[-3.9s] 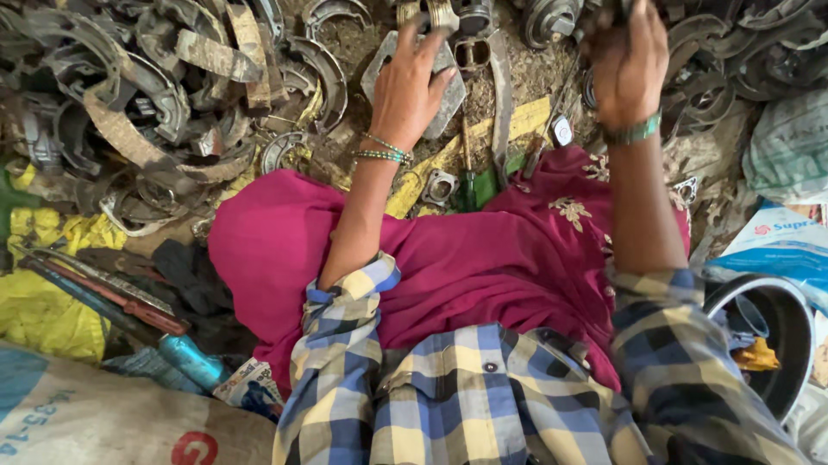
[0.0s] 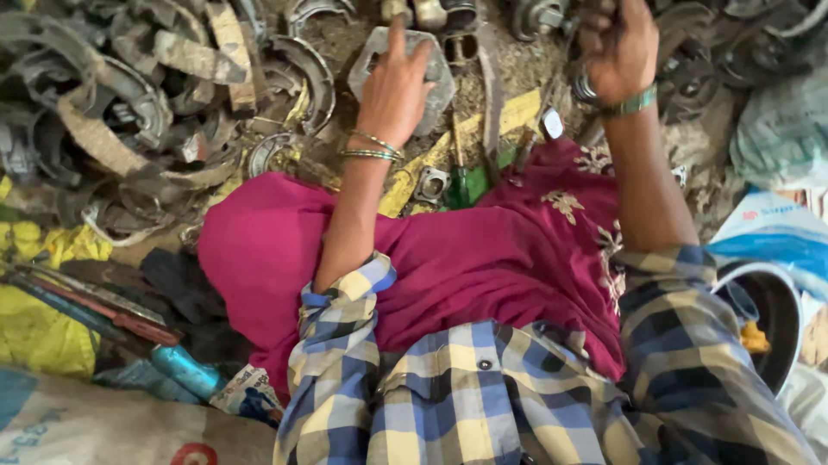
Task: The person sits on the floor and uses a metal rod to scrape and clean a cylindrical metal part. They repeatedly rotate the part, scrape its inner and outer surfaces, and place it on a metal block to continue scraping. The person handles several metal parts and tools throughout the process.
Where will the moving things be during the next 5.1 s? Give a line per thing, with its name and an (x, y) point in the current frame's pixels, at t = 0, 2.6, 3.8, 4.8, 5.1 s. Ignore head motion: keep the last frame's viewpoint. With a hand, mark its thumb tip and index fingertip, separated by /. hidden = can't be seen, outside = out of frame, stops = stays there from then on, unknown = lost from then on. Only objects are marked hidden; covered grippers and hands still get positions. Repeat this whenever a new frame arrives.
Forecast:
black cylindrical metal housing: hidden hidden (518, 85) (504, 105) (506, 107)
left hand: (429, 84)/(424, 42) (407, 101)/(408, 58) (449, 102)/(448, 54) (482, 145)/(495, 87) (483, 151)/(498, 89)

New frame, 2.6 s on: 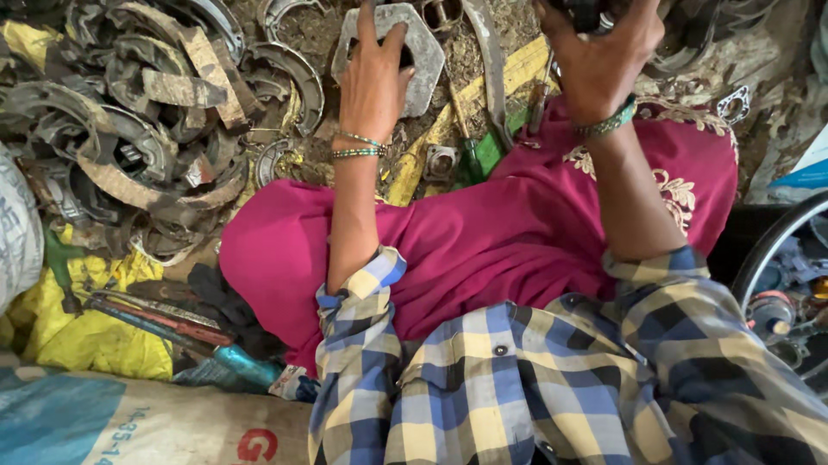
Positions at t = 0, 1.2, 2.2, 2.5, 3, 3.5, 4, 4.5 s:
black cylindrical metal housing: hidden (514, 30) (500, 58) (504, 60) (499, 58) (484, 39) (473, 41) (464, 59)
left hand: (407, 73)/(398, 26) (449, 66)/(438, 13) (481, 109)/(486, 40) (485, 115)/(490, 41) (489, 111)/(488, 37) (467, 78)/(459, 14) (454, 48)/(450, 49) (448, 40)/(435, 64)

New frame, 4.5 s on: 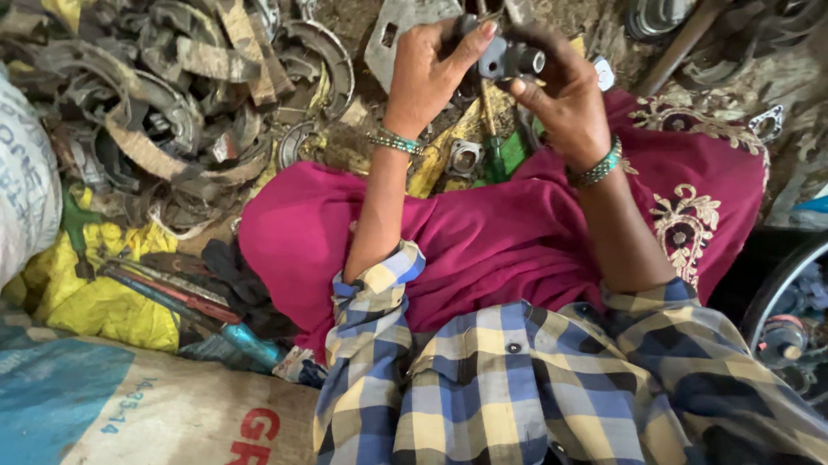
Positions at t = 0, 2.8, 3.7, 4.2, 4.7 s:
black cylindrical metal housing: (499, 56) (472, 28) (537, 51) (446, 44) (445, 48)
left hand: (485, 35)/(468, 58) (494, 43)/(487, 23) (528, 55)/(520, 44) (474, 45)/(464, 40) (472, 51)/(462, 44)
right hand: (508, 86)/(519, 33) outside (571, 46)/(564, 24) (740, 41)/(731, 31) unknown

